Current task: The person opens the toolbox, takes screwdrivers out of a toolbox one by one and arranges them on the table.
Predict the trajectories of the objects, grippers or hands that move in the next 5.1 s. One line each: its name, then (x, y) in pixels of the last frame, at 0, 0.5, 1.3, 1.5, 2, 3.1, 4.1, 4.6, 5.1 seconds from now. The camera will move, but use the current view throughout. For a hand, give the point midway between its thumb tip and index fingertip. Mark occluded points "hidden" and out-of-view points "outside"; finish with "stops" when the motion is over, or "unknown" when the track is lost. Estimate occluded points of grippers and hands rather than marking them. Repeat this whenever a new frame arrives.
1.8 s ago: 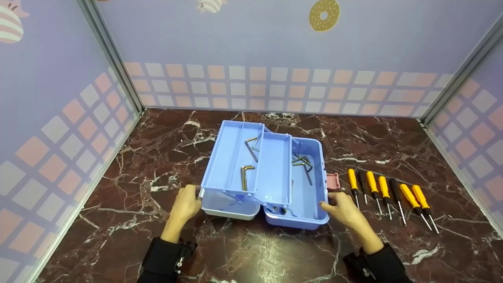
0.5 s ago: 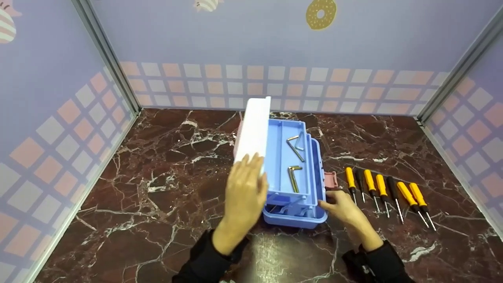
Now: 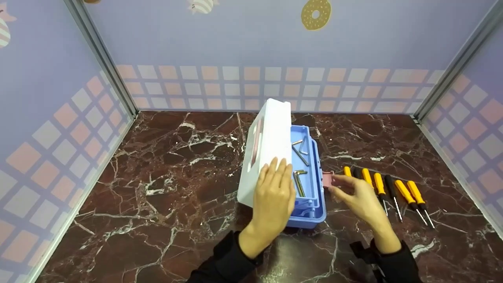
blue toolbox with white lid and pink handle: (283, 167) (284, 166) (290, 168) (292, 170) (295, 175) stops
left hand: (290, 170) (303, 177) (255, 163) (256, 167) (268, 171) (272, 173) stops
right hand: (327, 179) (307, 163) (314, 170) (316, 175) (321, 188) (333, 172) (322, 168) (321, 166) (321, 163)

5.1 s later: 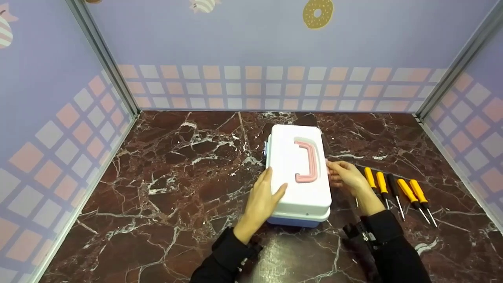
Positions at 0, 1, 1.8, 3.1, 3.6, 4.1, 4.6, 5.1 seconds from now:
blue toolbox with white lid and pink handle: (298, 175) (298, 175) (297, 175) (289, 172) (287, 173) (289, 174) (289, 174) (290, 155)
left hand: (275, 172) (276, 172) (327, 197) (276, 198) (253, 181) (253, 180) (252, 177) (255, 154)
right hand: (324, 162) (322, 159) (299, 128) (324, 150) (323, 173) (325, 180) (324, 179) (320, 156)

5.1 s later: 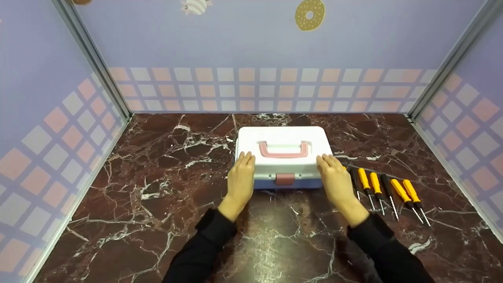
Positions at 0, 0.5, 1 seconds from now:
blue toolbox with white lid and pink handle: (284, 157) (282, 134) hidden
left hand: (249, 156) (252, 131) unknown
right hand: (314, 158) (312, 132) unknown

